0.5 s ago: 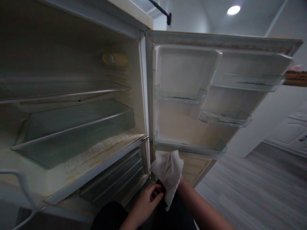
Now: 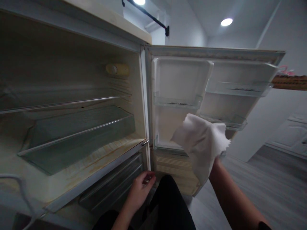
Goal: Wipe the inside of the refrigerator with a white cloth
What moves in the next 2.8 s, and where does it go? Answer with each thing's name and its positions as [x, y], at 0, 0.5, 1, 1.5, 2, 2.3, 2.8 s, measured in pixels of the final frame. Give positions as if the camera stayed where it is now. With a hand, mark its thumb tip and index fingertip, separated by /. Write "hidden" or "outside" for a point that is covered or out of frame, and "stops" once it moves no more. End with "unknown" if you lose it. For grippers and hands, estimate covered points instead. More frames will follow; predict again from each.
white cloth: hidden hidden [166, 105] [176, 107] [161, 102] [170, 104] [174, 78]
left hand: [155, 176]/[156, 175] [165, 161]/[166, 151] [169, 159]/[170, 148] [166, 155]/[169, 148] stops

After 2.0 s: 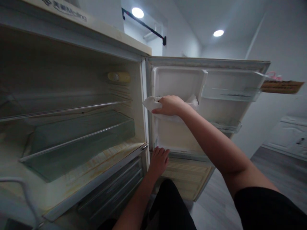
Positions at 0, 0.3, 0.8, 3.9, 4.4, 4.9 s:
white cloth: [161, 107] [169, 109] [172, 86] hidden [267, 73] [237, 102]
right hand: [153, 112]/[160, 107] [165, 109]/[172, 110] [165, 76]/[163, 67] unknown

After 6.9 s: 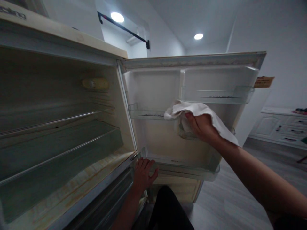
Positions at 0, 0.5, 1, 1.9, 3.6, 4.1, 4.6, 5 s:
white cloth: [197, 114] [199, 115] [203, 113] [196, 119] [197, 127] [211, 129] [194, 137] [214, 127]
left hand: [156, 168]/[156, 163] [155, 168]/[155, 163] [156, 168]/[155, 163] [157, 167]/[156, 162] [157, 168]/[156, 162] [157, 167]/[156, 162] [156, 168]/[155, 163] [162, 163]/[159, 158]
right hand: [187, 114]/[183, 117] [201, 109]/[199, 108] [202, 115]/[199, 116] [186, 117]/[184, 122] [192, 127]/[194, 130] [210, 132]/[208, 132] [178, 142]/[172, 128] [210, 133]/[219, 122]

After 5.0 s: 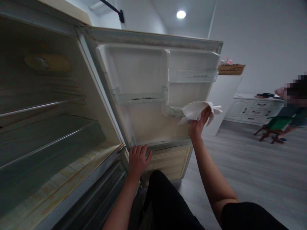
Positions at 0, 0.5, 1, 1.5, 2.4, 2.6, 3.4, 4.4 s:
white cloth: [198, 111] [201, 116] [136, 135] [154, 114] [186, 128] [168, 131] [160, 136] [147, 141]
left hand: [150, 151]/[148, 147] [149, 152]/[147, 148] [148, 155]/[146, 150] [146, 157]/[145, 151] [148, 155]/[146, 150] stops
right hand: [195, 117]/[202, 107] [202, 114]/[196, 105] [136, 125]/[135, 133] [141, 118]/[145, 112] [188, 130]/[184, 126] [172, 133]/[166, 129] [164, 133]/[158, 134] [148, 147]/[148, 147]

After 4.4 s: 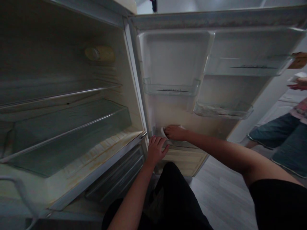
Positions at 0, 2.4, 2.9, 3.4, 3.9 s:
white cloth: [167, 132] [156, 134] [154, 136] [155, 141] [153, 143]
left hand: [168, 145]/[167, 140] [159, 149]/[153, 137] [147, 144]/[147, 139] [154, 146]/[152, 151] [146, 145]/[143, 146]
right hand: [167, 138]/[167, 137] [155, 148]/[150, 146] [155, 149]/[147, 146] [159, 144]/[154, 140] [158, 150]/[152, 141]

